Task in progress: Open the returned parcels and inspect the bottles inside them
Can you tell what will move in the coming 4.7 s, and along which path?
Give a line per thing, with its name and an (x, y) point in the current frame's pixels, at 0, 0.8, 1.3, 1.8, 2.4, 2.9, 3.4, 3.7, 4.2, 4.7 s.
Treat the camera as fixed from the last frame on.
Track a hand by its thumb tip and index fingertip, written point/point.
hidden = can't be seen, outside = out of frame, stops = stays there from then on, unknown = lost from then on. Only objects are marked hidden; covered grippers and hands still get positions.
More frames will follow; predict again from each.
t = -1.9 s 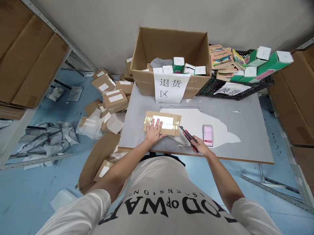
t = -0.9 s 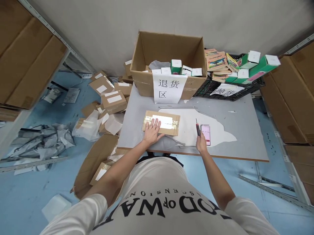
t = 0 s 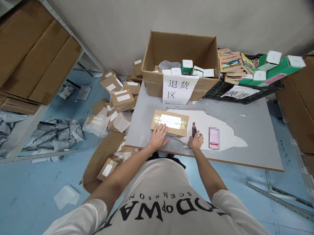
red and black utility knife: (194, 131) (183, 131) stops
left hand: (169, 140)/(168, 127) (171, 144)/(167, 128) (171, 144)/(168, 128) (170, 146)/(168, 129) (158, 136)/(159, 118) (152, 131)/(160, 111) (154, 133)/(160, 113) (154, 134)/(159, 113) stops
right hand: (193, 135)/(199, 130) (166, 122)/(164, 114) (167, 119)/(164, 114) (171, 107)/(173, 105) (176, 113)/(175, 107) (168, 134)/(168, 122) (160, 134)/(160, 126) (162, 133)/(161, 132) (186, 134)/(182, 129) (180, 144)/(179, 134)

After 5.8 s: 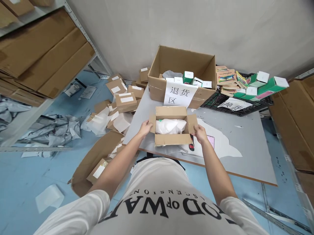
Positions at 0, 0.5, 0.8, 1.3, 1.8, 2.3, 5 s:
white foam wrapping sheet: (171, 127) (171, 127) (171, 127) (171, 127) (170, 129) (171, 131) (134, 127)
left hand: (154, 124)/(153, 122) (154, 126)/(154, 123) (155, 124)/(154, 121) (159, 124)/(156, 115) (173, 133)/(169, 129) (172, 138)/(168, 135) (141, 121)/(143, 120)
right hand: (193, 126)/(191, 125) (187, 130)/(184, 132) (186, 131)/(181, 134) (186, 121)/(186, 114) (166, 124)/(162, 121) (160, 129)/(157, 123) (148, 125)/(145, 121)

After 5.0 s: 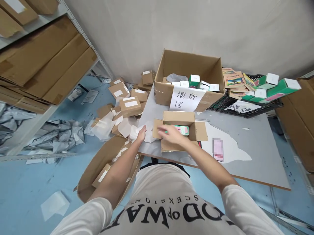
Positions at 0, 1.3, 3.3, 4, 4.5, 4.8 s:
small cardboard parcel: (179, 132) (180, 132) (179, 117) stops
green and white product box: (180, 131) (177, 127) (209, 140) (195, 144) (196, 145) (198, 144)
left hand: (148, 127)/(149, 125) (163, 130)/(160, 124) (172, 128)/(175, 127) (187, 147)/(190, 132) (192, 152)/(195, 135) (192, 150)/(194, 135)
right hand: (158, 132)/(154, 128) (177, 131)/(175, 127) (211, 147)/(216, 143) (195, 150)/(197, 145) (196, 151)/(197, 146) (205, 149)/(207, 138)

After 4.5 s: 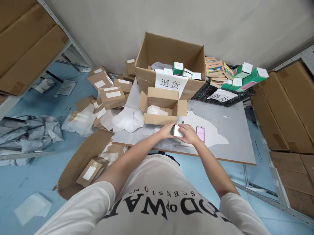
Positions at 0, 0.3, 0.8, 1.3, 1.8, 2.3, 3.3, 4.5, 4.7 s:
pale blue bottle with metal lid: hidden (178, 130) (178, 131) (178, 132) (178, 133) (178, 134) (180, 133) (188, 129) (196, 121)
right hand: (178, 138)/(179, 133) (186, 135)/(188, 125) (187, 135)/(185, 129) (180, 133)/(177, 134) (180, 134)/(175, 133) (181, 137)/(177, 135) (184, 136)/(181, 136) (198, 132)/(194, 128) (208, 127)/(204, 120)

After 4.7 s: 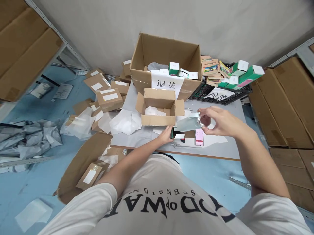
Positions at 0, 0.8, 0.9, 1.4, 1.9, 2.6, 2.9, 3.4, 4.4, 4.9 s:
green and white product box: (177, 134) (199, 136) stops
pale blue bottle with metal lid: (192, 122) (183, 113) (182, 113) (175, 120) (175, 130) (177, 125) (177, 125) (178, 122) (175, 127) (178, 127)
left hand: (174, 141)/(175, 126) (183, 130)/(176, 107) (183, 128)/(176, 107) (178, 133)/(175, 118) (172, 138)/(180, 133) (179, 141)/(170, 127) (174, 139)/(173, 128) (177, 139)/(170, 123) (170, 139)/(174, 130) (175, 141)/(173, 127)
right hand: (204, 128)/(200, 121) (196, 112)/(193, 104) (193, 113)/(190, 105) (193, 118)/(188, 103) (183, 125)/(175, 121) (177, 123)/(183, 115) (185, 119)/(179, 117) (181, 118)/(184, 114) (185, 118)/(182, 110) (184, 122)/(186, 107)

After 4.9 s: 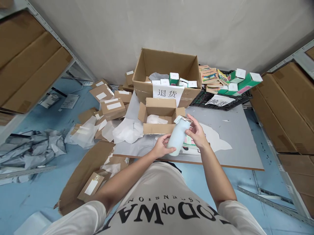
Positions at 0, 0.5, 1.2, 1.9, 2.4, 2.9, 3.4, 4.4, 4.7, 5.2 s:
green and white product box: (194, 142) (199, 141) (203, 137) (184, 141) (176, 144) stops
pale blue bottle with metal lid: (179, 136) (219, 135) (234, 145) (236, 138) (204, 144) (188, 142) (184, 141) (179, 144) hidden hidden
left hand: (177, 150)/(175, 135) (191, 152)/(197, 137) (191, 145)/(194, 133) (176, 150)/(174, 138) (175, 152)/(173, 140) stops
right hand: (185, 131)/(187, 116) (220, 136)/(236, 124) (234, 149)/(255, 142) (234, 147)/(267, 137) (203, 157)/(230, 142) (190, 148)/(203, 136) (185, 148)/(193, 137) (181, 151)/(177, 142) (178, 147)/(178, 142) (177, 146)/(173, 140)

